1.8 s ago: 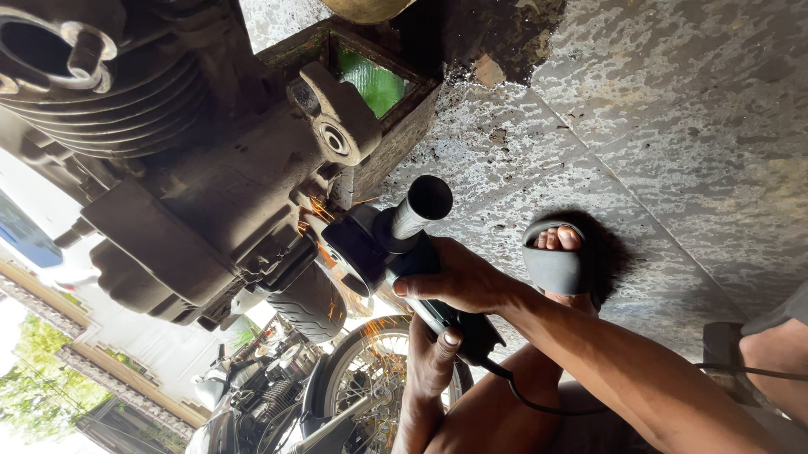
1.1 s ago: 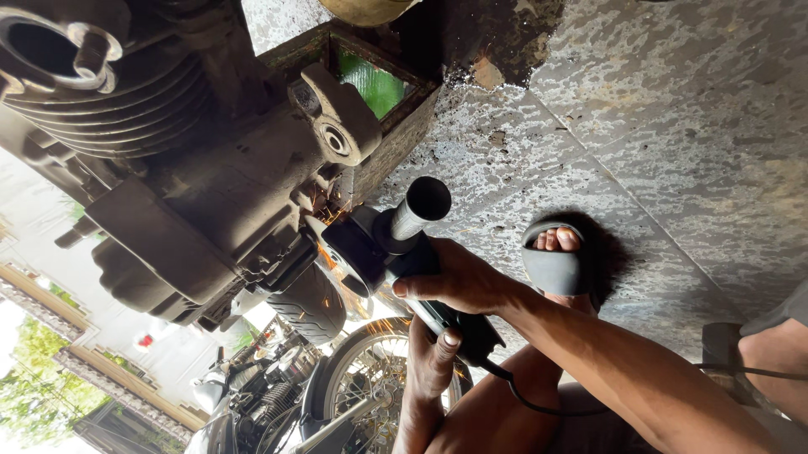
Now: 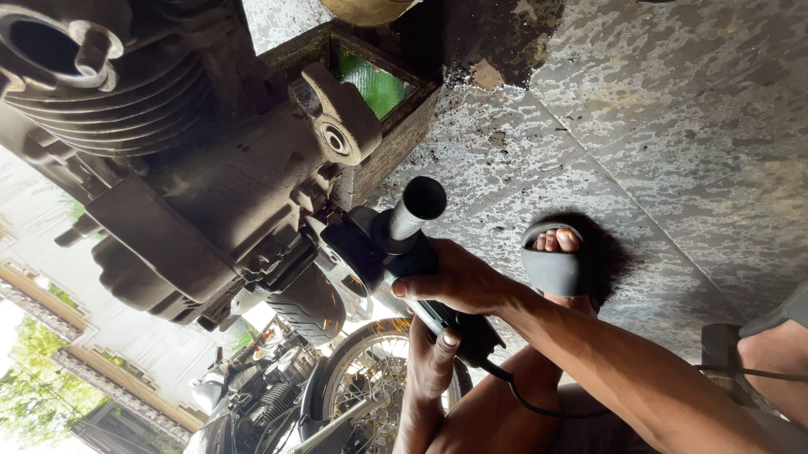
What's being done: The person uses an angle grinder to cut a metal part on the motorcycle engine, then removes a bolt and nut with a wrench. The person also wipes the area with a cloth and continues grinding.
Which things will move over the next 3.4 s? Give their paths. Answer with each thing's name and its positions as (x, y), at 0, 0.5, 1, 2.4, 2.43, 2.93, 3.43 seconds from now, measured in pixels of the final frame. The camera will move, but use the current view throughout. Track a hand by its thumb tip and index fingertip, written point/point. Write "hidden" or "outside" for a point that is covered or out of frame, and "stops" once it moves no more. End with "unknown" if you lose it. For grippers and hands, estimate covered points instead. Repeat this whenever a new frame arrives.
teal and silver angle grinder: (396, 271) (419, 271) (452, 272) (412, 271) (411, 271) (422, 269) (462, 258)
left hand: (451, 338)/(454, 305) (471, 342)/(476, 313) (494, 343)/(498, 318) (469, 339)/(482, 312) (468, 339)/(482, 311) (470, 341)/(481, 322) (489, 347)/(496, 328)
right hand: (399, 291)/(390, 268) (420, 291)/(411, 274) (454, 284)/(435, 264) (414, 280)/(395, 264) (413, 279)/(395, 263) (420, 277)/(405, 269) (456, 280)/(446, 274)

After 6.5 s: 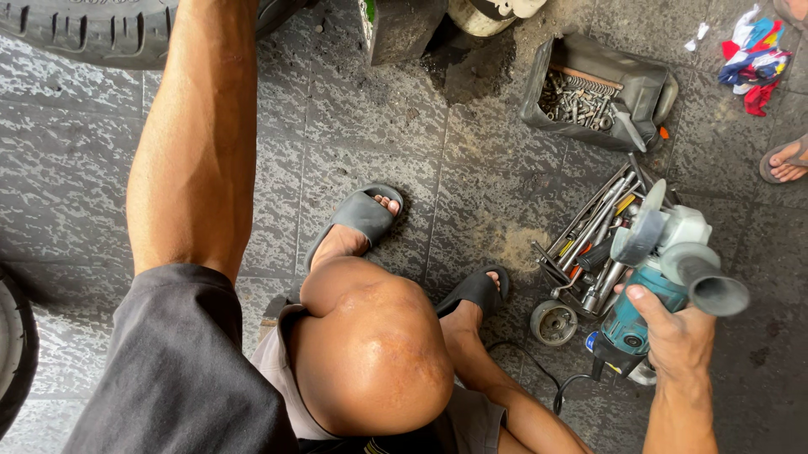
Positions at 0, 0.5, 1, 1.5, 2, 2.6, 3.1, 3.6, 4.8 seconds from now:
teal and silver angle grinder: (656, 277) (647, 262) (594, 175) (522, 94) (527, 67) (538, 73) (543, 35) (530, 24) (523, 27)
right hand: (633, 290)/(644, 272) (607, 276)/(671, 249) (567, 214)/(635, 151) (530, 126)/(555, 48) (548, 98)/(564, 10) (551, 124)/(583, 30) (547, 92)/outside (539, 78)/outside (538, 78)/outside

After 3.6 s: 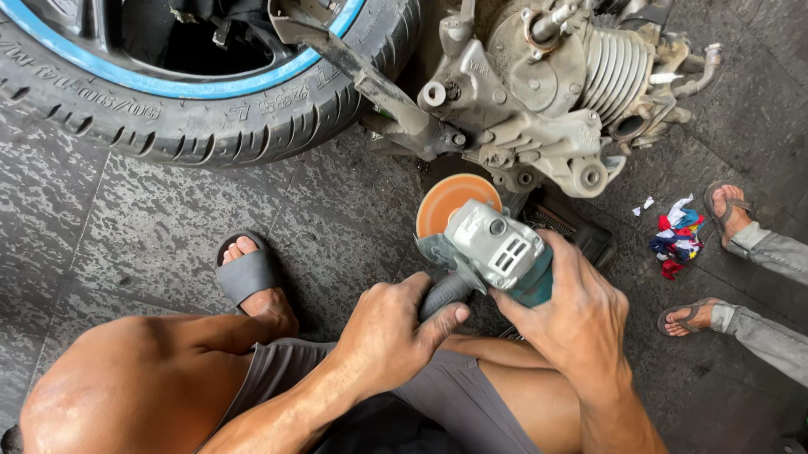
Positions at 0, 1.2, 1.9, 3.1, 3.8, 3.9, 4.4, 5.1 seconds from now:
teal and silver angle grinder: (501, 255) (496, 247) (490, 243) (490, 234) (488, 229) (489, 228) (490, 225) (496, 218)
left hand: (468, 312)/(430, 317) (452, 295)/(435, 293) (447, 293)/(433, 288) (449, 285)/(431, 292) (447, 280)/(431, 284) (448, 280)/(432, 286) (452, 277)/(434, 280) (456, 270)/(430, 286)
right hand: (497, 290)/(546, 231) (497, 287)/(540, 221) (502, 287)/(539, 215) (502, 283)/(541, 206) (500, 280)/(543, 200) (502, 283)/(545, 203) (501, 278)/(545, 198) (501, 273)/(547, 193)

